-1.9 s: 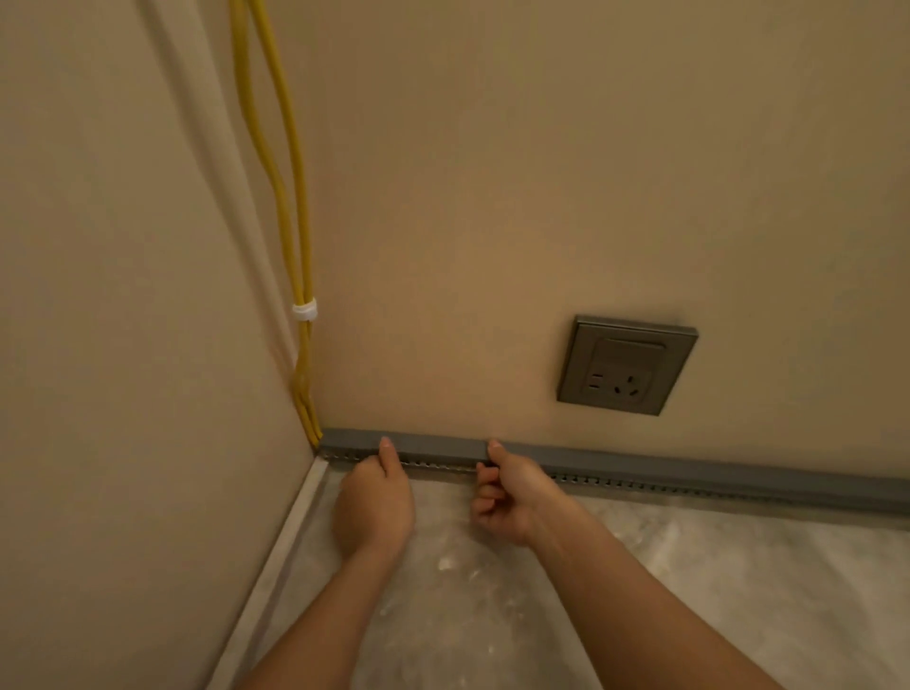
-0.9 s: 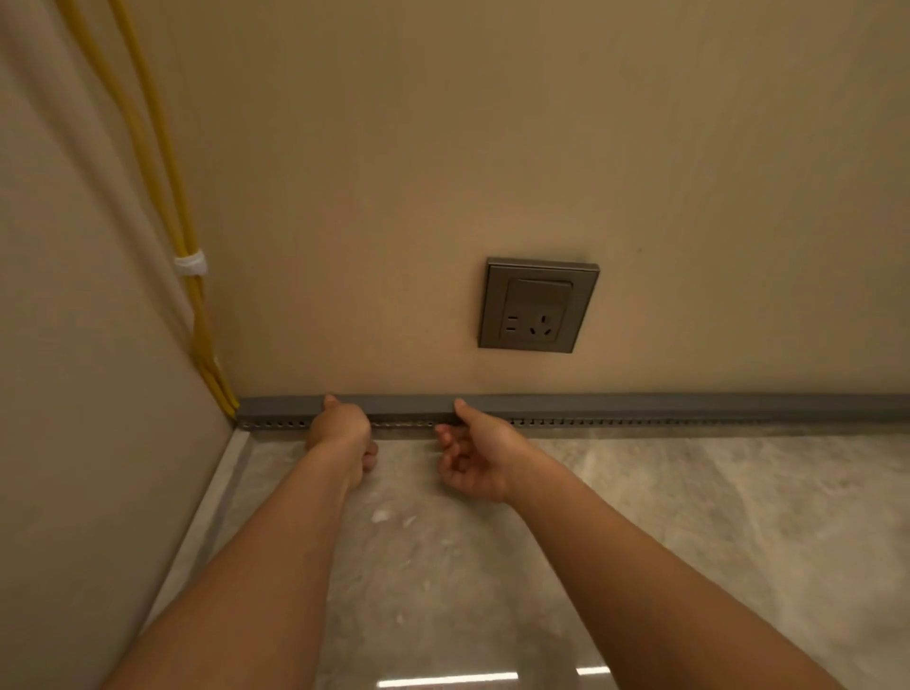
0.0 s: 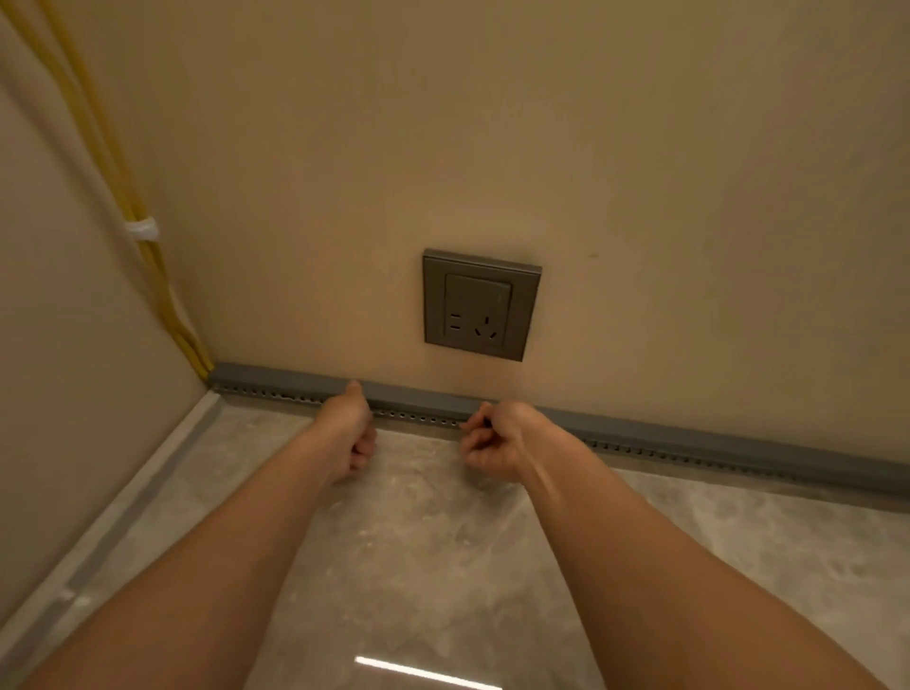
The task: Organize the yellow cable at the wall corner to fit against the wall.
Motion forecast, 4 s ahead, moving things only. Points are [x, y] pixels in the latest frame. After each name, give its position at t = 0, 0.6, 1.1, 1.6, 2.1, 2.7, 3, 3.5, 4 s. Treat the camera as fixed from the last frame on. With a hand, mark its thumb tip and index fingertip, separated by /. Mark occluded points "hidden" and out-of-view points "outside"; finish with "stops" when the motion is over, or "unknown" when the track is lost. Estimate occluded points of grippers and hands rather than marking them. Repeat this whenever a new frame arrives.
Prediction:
left hand: [353, 380]/[368, 414] [421, 389]/[446, 416] [424, 389]/[437, 418] [432, 396]/[447, 410] [530, 406]/[557, 442] [524, 403]/[557, 438] [521, 403]/[553, 438] [520, 403]/[542, 438] [518, 402]/[551, 432]
right hand: [480, 419]/[474, 411] [475, 409]/[470, 415] [499, 413]/[493, 443] [546, 413]/[533, 435] [542, 414]/[548, 430] [543, 410]/[546, 430] [565, 418]/[573, 453] [657, 429]/[654, 451] [647, 429]/[651, 446]

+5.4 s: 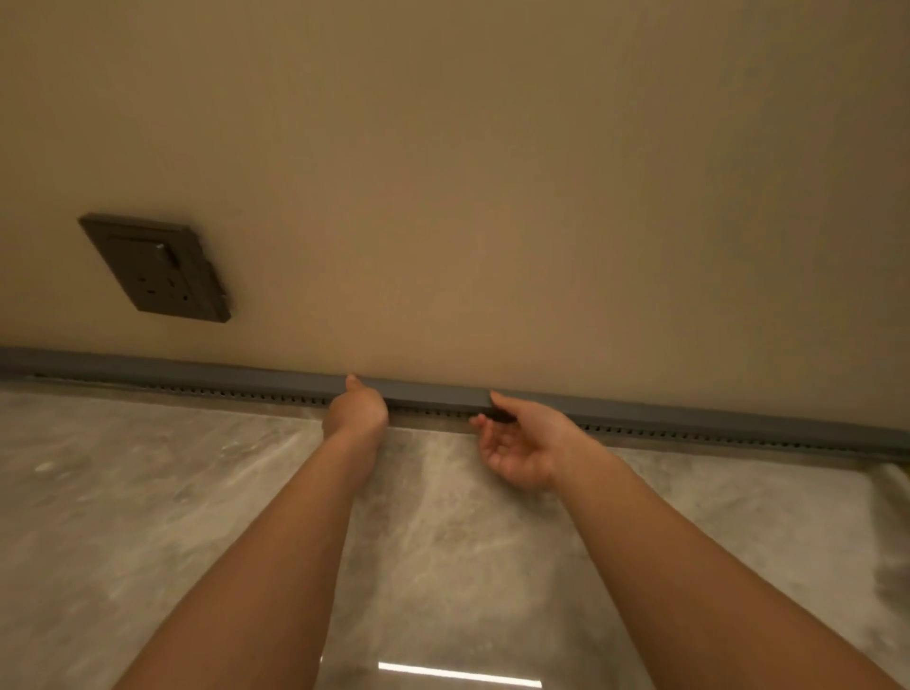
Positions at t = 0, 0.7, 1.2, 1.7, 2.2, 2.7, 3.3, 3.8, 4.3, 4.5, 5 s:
left hand: [344, 385]/[351, 401] [355, 372]/[373, 418] [512, 408]/[536, 422] [516, 408]/[540, 418] [502, 394]/[520, 417] [506, 389]/[525, 419] [585, 398]/[610, 436] [577, 406]/[572, 424] [577, 407]/[568, 413] [570, 409]/[559, 415] [572, 395]/[584, 446]
right hand: [481, 395]/[475, 417] [532, 408]/[528, 403] [531, 404]/[531, 401] [538, 400]/[535, 416] [633, 409]/[626, 430] [627, 414]/[626, 413] [621, 413]/[607, 407] [632, 410]/[625, 428] [747, 420]/[749, 437] [745, 422]/[751, 434] [732, 422]/[745, 435]

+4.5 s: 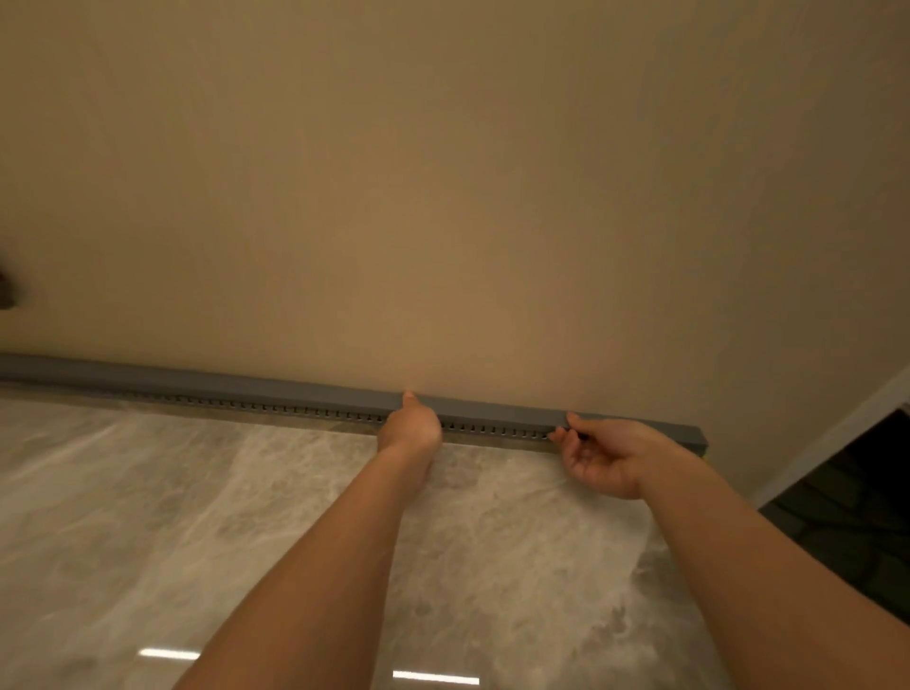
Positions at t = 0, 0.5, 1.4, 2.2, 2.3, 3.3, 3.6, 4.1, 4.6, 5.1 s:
left hand: [400, 404]/[403, 410] [397, 391]/[417, 441] [509, 409]/[532, 443] [519, 410]/[554, 452] [517, 410]/[555, 455] [573, 414]/[607, 457] [558, 463]/[570, 516] unknown
right hand: [559, 417]/[557, 428] [550, 417]/[553, 429] [557, 412]/[557, 425] [663, 501]/[657, 444] [674, 502]/[659, 443] [671, 491]/[657, 441] [648, 474]/[644, 426] unknown

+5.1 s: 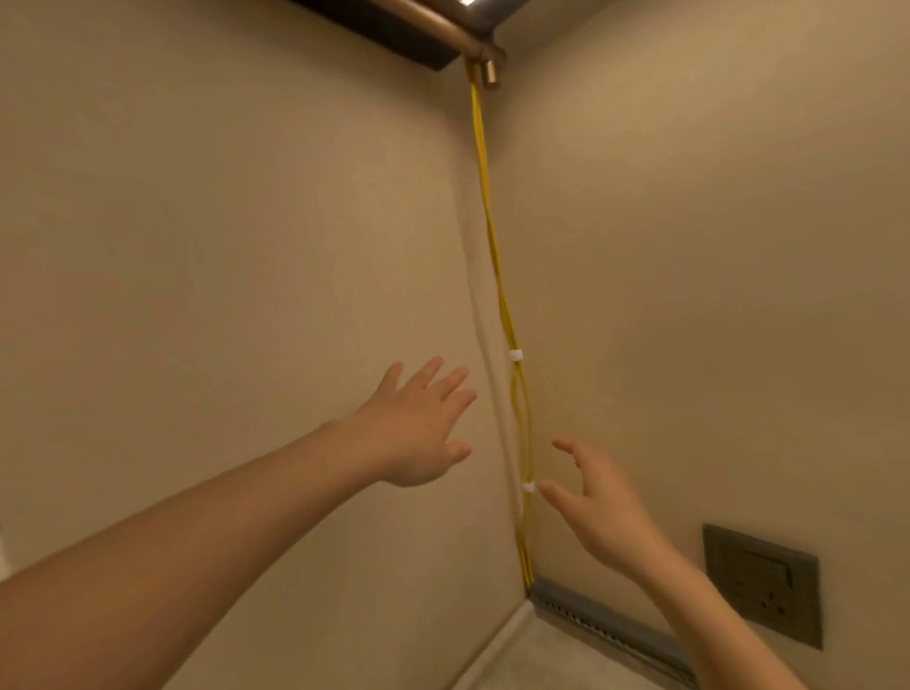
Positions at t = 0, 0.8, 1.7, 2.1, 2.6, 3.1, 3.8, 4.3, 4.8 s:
yellow cable bundle with white ties: [526, 448] [512, 400] [511, 434] [517, 455] stops
left hand: [471, 437]/[477, 379] [520, 353]/[508, 305] [508, 363]/[505, 306] [513, 371]/[504, 308] [515, 374]/[506, 309] [511, 371]/[506, 308] [513, 377]/[507, 310] stops
right hand: [535, 472]/[549, 427] [509, 468]/[513, 422] [504, 501]/[514, 448] [547, 501]/[518, 542] [509, 523]/[494, 524] [499, 518]/[520, 500] [501, 548]/[529, 546] [499, 487]/[520, 477] [484, 494]/[511, 482]

